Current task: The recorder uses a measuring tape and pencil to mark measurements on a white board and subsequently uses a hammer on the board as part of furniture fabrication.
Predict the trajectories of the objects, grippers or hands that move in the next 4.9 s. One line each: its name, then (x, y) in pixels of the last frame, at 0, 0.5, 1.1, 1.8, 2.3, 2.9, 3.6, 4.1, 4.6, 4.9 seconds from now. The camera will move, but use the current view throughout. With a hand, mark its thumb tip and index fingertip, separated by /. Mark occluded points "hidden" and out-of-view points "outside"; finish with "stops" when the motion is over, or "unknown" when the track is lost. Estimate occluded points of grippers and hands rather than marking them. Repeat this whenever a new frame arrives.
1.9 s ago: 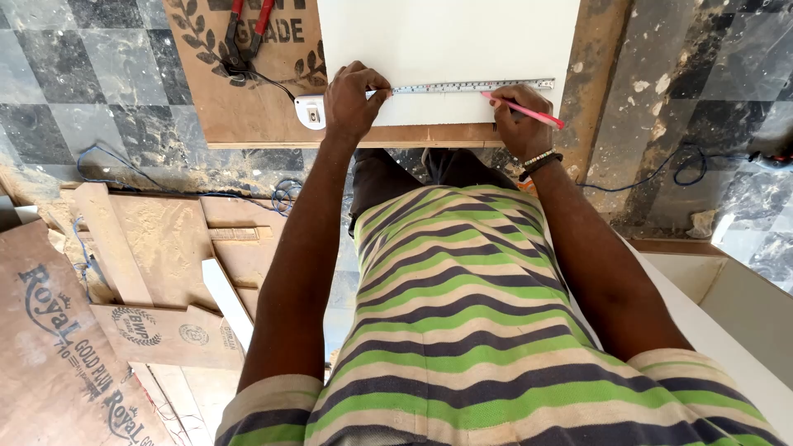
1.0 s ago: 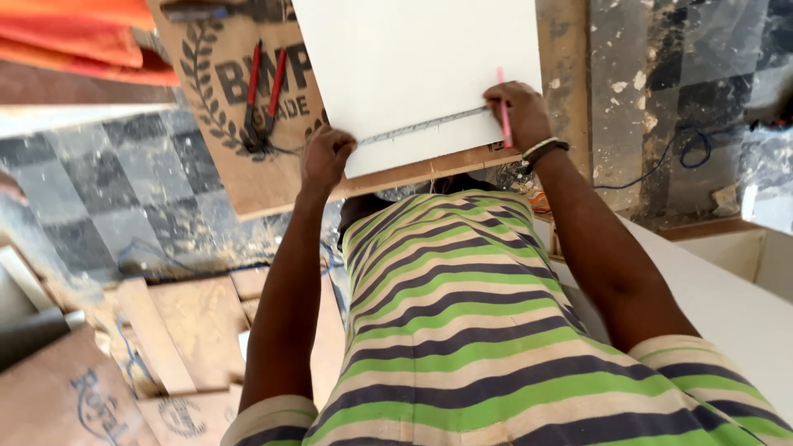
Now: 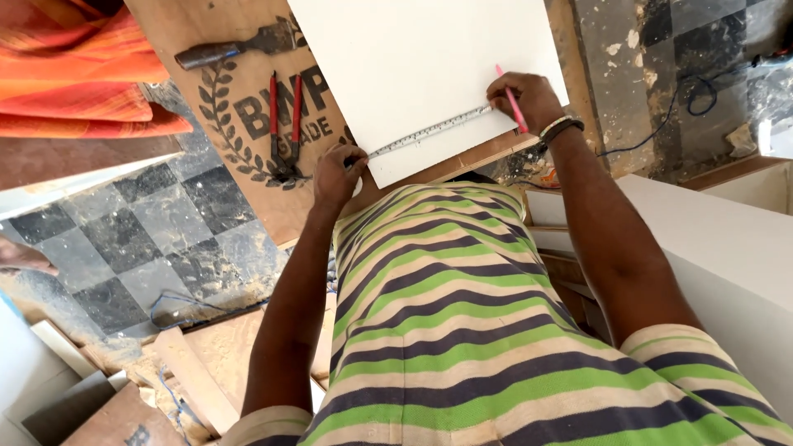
pink pencil: (512, 100) (610, 104) (597, 105) (485, 133) (478, 134) (475, 134) (475, 133) (475, 134) (526, 127) (500, 110)
right hand: (490, 104)/(491, 96) (608, 75)/(597, 64) (576, 89)/(574, 84) (461, 130)/(459, 132) (452, 134)/(450, 129) (450, 136)/(446, 132) (449, 135)/(445, 132) (449, 136)/(446, 133) (509, 104)/(494, 99) (486, 99)/(486, 86)

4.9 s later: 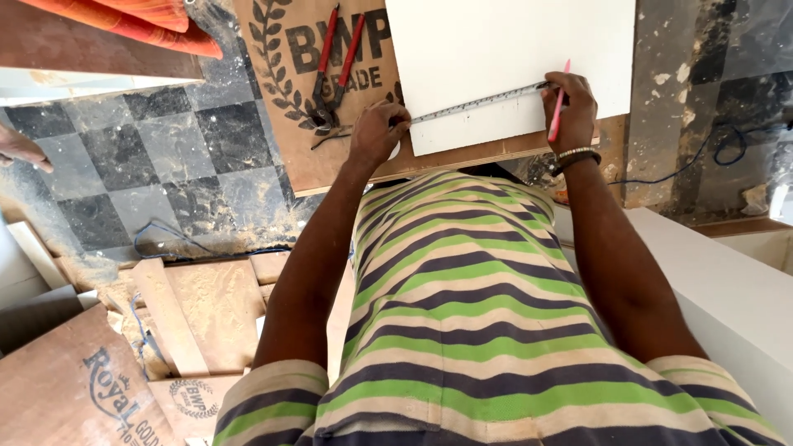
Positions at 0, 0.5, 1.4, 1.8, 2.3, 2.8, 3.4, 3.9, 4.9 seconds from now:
white and blue tape measure: (461, 108) (440, 115) (428, 119) (426, 117) (425, 119) (425, 118) (492, 96) (537, 88) (544, 76)
pink pencil: (559, 103) (528, 110) (513, 108) (508, 110) (508, 109) (506, 109) (669, 112) (669, 88) (652, 66)
left hand: (408, 124)/(405, 121) (398, 124)/(395, 121) (391, 126)/(388, 123) (387, 126)/(387, 122) (388, 128)/(383, 126) (389, 128)/(385, 126) (451, 107)/(448, 109) (497, 92)/(493, 92) (506, 87)/(502, 87)
right hand: (548, 88)/(551, 75) (508, 99)/(509, 97) (490, 103)/(495, 98) (489, 101)/(493, 96) (490, 100)/(493, 96) (488, 99)/(492, 96) (665, 73)/(651, 72) (649, 67)/(648, 67) (618, 59)/(625, 54)

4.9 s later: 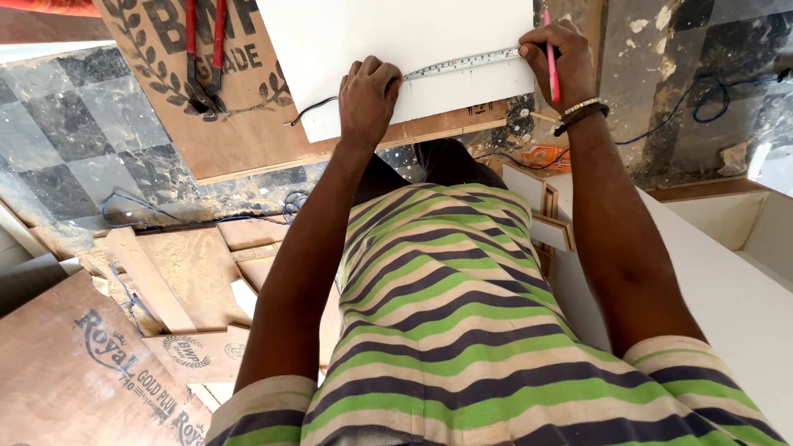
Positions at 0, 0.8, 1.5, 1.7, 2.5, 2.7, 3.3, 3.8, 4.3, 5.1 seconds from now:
white and blue tape measure: (440, 67) (438, 69) (427, 73) (426, 75) (432, 71) (432, 71) (431, 70) (433, 69) (434, 69) (402, 88)
pink pencil: (550, 56) (548, 56) (514, 93) (506, 96) (491, 96) (491, 97) (490, 94) (488, 93) (548, 105) (516, 83)
left hand: (399, 80)/(396, 80) (397, 81)/(392, 82) (394, 86)/(390, 86) (393, 85)/(387, 85) (398, 81)/(392, 81) (398, 81)/(392, 81) (398, 81)/(392, 81) (398, 82)/(392, 82) (396, 83)/(389, 83) (361, 97)/(357, 96)
right hand: (514, 48)/(526, 40) (514, 52)/(525, 48) (479, 61)/(480, 73) (472, 80)/(477, 83) (459, 79)/(464, 80) (459, 80)/(464, 81) (460, 77)/(463, 79) (457, 78)/(462, 79) (515, 66)/(505, 70) (492, 66)/(488, 51)

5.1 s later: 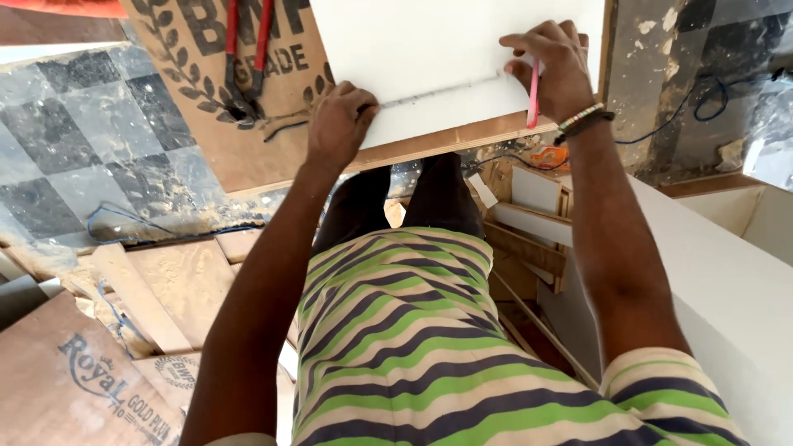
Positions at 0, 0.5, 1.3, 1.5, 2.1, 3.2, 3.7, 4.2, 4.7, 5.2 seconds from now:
white and blue tape measure: (419, 97) (421, 92) (413, 85) (413, 82) (413, 86) (415, 86) (415, 82) (408, 81) (340, 64) (348, 72)
pink pencil: (534, 89) (521, 83) (632, 86) (582, 116) (474, 111) (476, 110) (521, 105) (552, 95) (515, 152) (586, 80)
left hand: (377, 108)/(372, 106) (380, 106)/(372, 106) (367, 101)/(359, 103) (367, 100)/(360, 101) (370, 103)/(361, 105) (371, 102)/(363, 103) (369, 101)/(361, 101) (363, 103)/(358, 103) (320, 99)/(325, 118) (328, 108)/(330, 122)
right hand: (509, 71)/(506, 57) (501, 69)/(505, 63) (601, 31)/(579, 35) (576, 81)/(544, 82) (439, 93)/(443, 97) (438, 97)/(445, 101) (482, 91)/(478, 102) (535, 51)/(540, 37) (516, 107)/(495, 95) (550, 64)/(555, 62)

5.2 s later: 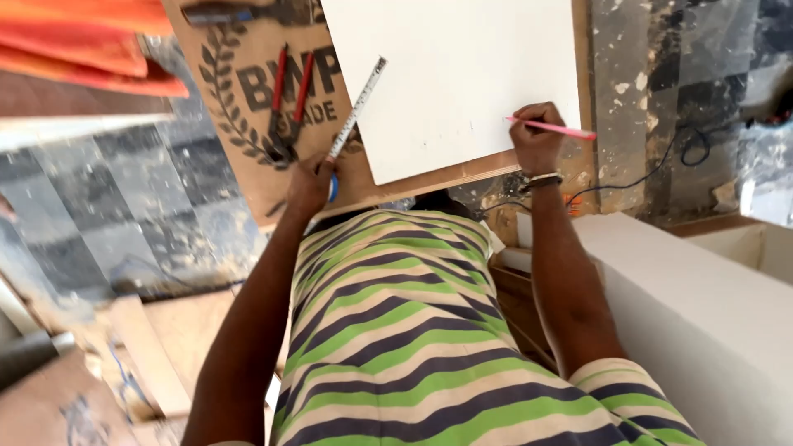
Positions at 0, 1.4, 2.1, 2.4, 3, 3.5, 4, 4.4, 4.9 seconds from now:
white and blue tape measure: (347, 128) (384, 145) (383, 159) (384, 158) (385, 158) (397, 154) (395, 156) (396, 158) (387, 157)
pink pencil: (551, 128) (516, 169) (459, 162) (476, 159) (454, 161) (458, 152) (521, 154) (520, 154) (509, 166)
left hand: (330, 158)/(332, 170) (349, 165)/(347, 160) (345, 171)/(347, 166) (347, 170)/(346, 166) (348, 167)/(358, 161) (366, 164)/(372, 159) (363, 166)/(370, 160) (365, 168)/(371, 162) (359, 171)/(366, 164)
right hand: (519, 116)/(523, 114) (504, 132)/(499, 118) (450, 141)/(444, 133) (468, 137)/(464, 127) (444, 146)/(444, 137) (447, 139)/(449, 136) (503, 117)/(488, 120) (505, 119)/(486, 120) (502, 137)/(475, 136)

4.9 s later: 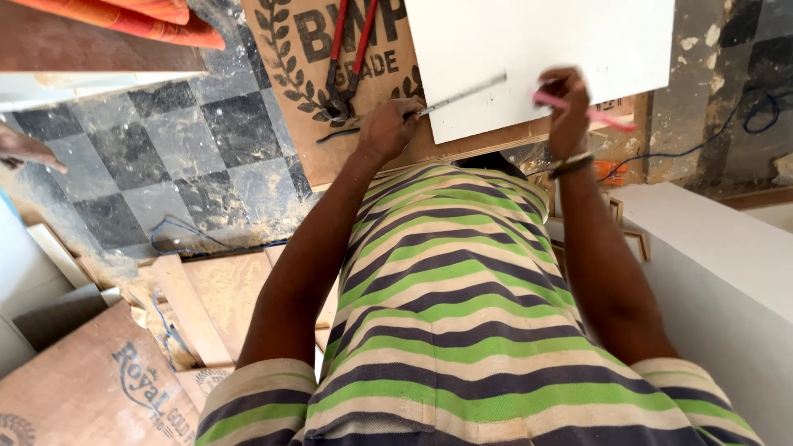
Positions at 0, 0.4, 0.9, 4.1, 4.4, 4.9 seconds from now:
white and blue tape measure: (446, 102) (374, 143) (356, 163) (379, 112) stops
pink pencil: (585, 111) (465, 130) (456, 135) hidden hidden hidden
left hand: (416, 117)/(423, 110) (359, 161)/(362, 155) (344, 185)/(346, 186) outside outside outside
right hand: (582, 77)/(547, 79) (432, 127)/(435, 130) (427, 129)/(429, 130) (763, 278)/(764, 269) (716, 312)/(714, 310) (565, 215)/(568, 210)

